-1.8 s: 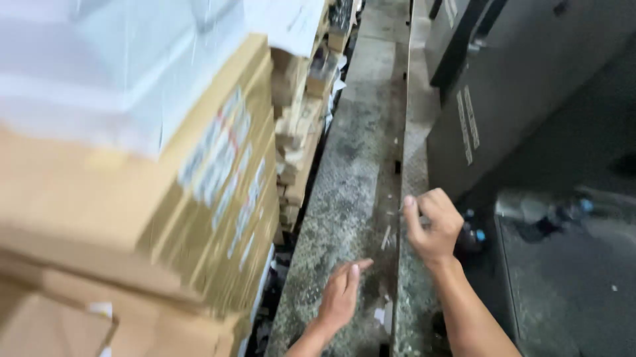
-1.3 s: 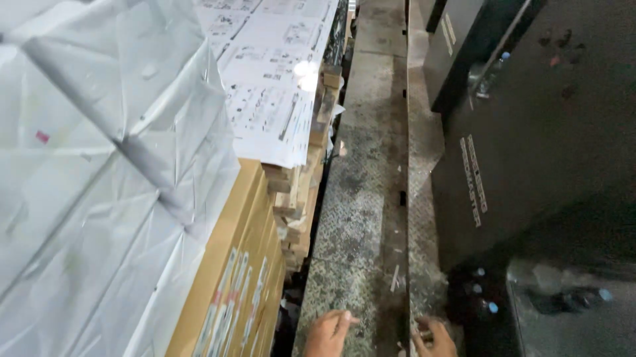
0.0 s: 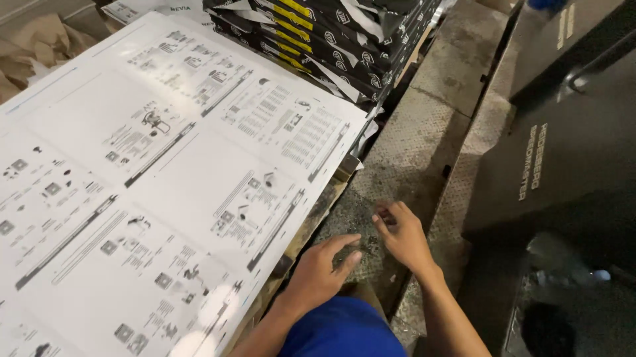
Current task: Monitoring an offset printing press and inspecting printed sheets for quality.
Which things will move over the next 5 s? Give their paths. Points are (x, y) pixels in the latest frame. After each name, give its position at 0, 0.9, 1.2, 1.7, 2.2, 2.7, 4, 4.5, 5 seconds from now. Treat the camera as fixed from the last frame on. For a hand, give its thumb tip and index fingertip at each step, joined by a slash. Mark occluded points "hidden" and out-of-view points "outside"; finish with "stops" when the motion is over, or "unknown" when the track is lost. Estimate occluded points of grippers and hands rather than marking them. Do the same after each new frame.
black-and-white printed sheets: (134, 183) (174, 157) (181, 150) (184, 146) (174, 155) (182, 141) (138, 199) (128, 67) outside
left hand: (358, 255)/(357, 238) (334, 122)/(328, 123) (346, 127)/(337, 114) (348, 126)/(341, 125) (331, 114)/(322, 131) (324, 95)/(315, 93) (311, 144)/(294, 138) (269, 123)/(253, 103) outside
right hand: (374, 218)/(377, 206) (360, 83)/(353, 85) (367, 93)/(360, 89) (365, 82)/(358, 77) (356, 74)/(345, 82) (349, 102)/(339, 89) outside unknown

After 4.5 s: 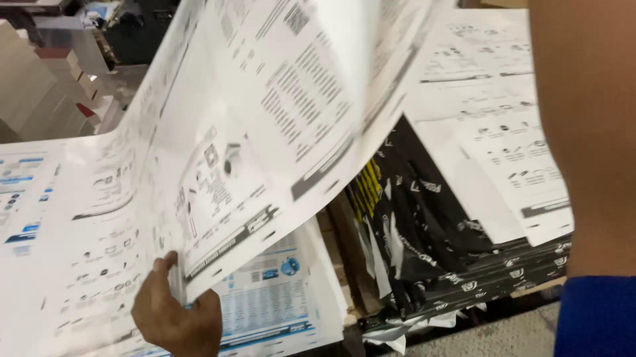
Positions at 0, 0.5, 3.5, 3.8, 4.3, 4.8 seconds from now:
black-and-white printed sheets: (189, 159) (482, 25) (531, 187) stops
blue printed sheets: (258, 293) (258, 293) (258, 293) (258, 293) (220, 248) (206, 236)
left hand: (190, 275)/(159, 259) (490, 102)/(552, 54) outside (379, 356)/(370, 314) (338, 301)/(325, 302) (326, 305)/(326, 283)

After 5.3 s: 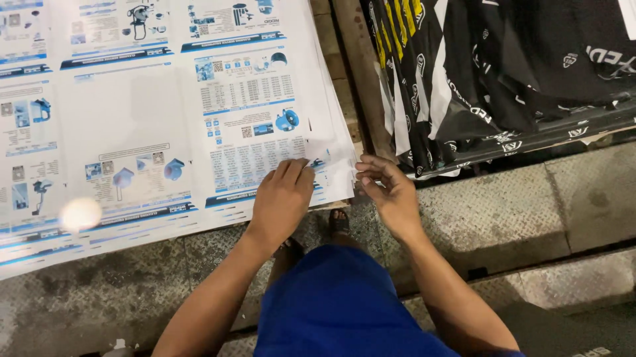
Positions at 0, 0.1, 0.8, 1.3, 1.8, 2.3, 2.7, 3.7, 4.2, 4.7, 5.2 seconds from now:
blue printed sheets: (129, 94) (131, 93) (115, 97) (110, 98) (111, 97) (107, 95) (112, 95) (114, 93) (91, 100) (16, 113) (12, 112)
purple and blue printed sheets: hidden hidden (313, 174) (306, 172) (316, 160) (307, 171) (308, 172) (315, 175) (304, 182) (300, 177) (279, 220)
left hand: (306, 184)/(309, 173) (306, 183)/(307, 173) (301, 174)/(290, 175) (289, 169)/(274, 162) (298, 183)/(292, 162) (295, 177)/(287, 171) (296, 179)/(291, 175) (303, 184)/(295, 177) (271, 193)/(290, 159) (246, 198)/(271, 163) (240, 199)/(268, 177)
right hand: (364, 181)/(363, 159) (364, 181)/(364, 160) (347, 172)/(349, 153) (348, 159)/(343, 160) (331, 144)/(339, 131) (337, 147)/(340, 129) (350, 166)/(347, 146) (343, 179)/(343, 153) (322, 179)/(324, 167) (293, 183)/(300, 166) (281, 224)/(290, 212)

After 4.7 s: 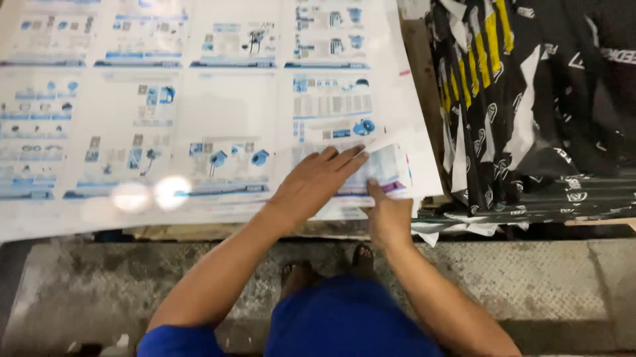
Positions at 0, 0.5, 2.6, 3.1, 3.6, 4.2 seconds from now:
blue printed sheets: (184, 84) (182, 83) (240, 106) (237, 104) stops
purple and blue printed sheets: (378, 178) (356, 211) outside outside outside outside
left hand: (333, 184)/(364, 156) (323, 187)/(355, 171) (353, 215)/(360, 193) (351, 214)/(354, 194) (348, 213)/(348, 200) (342, 201)/(370, 178)
right hand: (367, 185)/(373, 173) (352, 218)/(359, 211) outside outside outside outside

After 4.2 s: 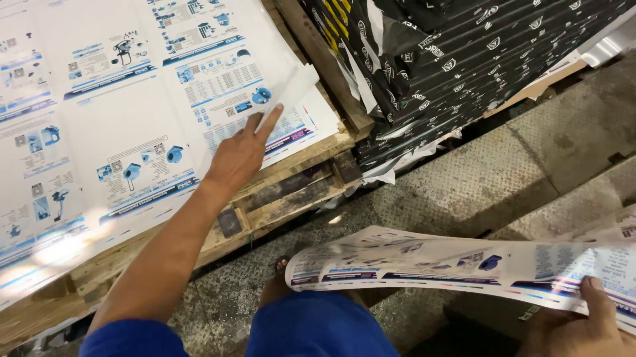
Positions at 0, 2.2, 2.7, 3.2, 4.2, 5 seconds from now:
blue printed sheets: (114, 104) outside stops
purple and blue printed sheets: (477, 260) (199, 34) outside (114, 106) (181, 95) (180, 97)
left hand: (256, 145)/(270, 113) (173, 217)/(172, 206) outside outside outside outside

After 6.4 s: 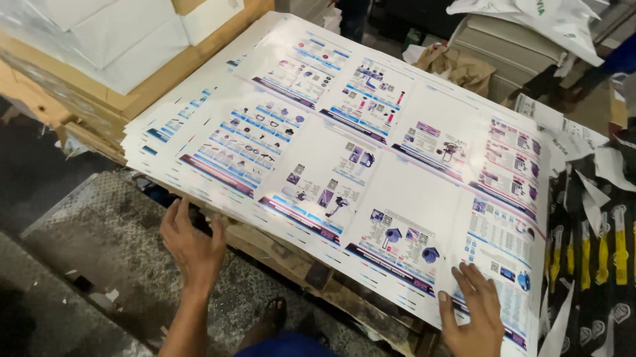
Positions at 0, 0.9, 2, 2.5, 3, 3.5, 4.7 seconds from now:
left hand: (216, 216)/(183, 198) (115, 257)/(91, 252) unknown
right hand: (444, 292)/(457, 270) (168, 233)/(159, 214) outside outside outside outside outside

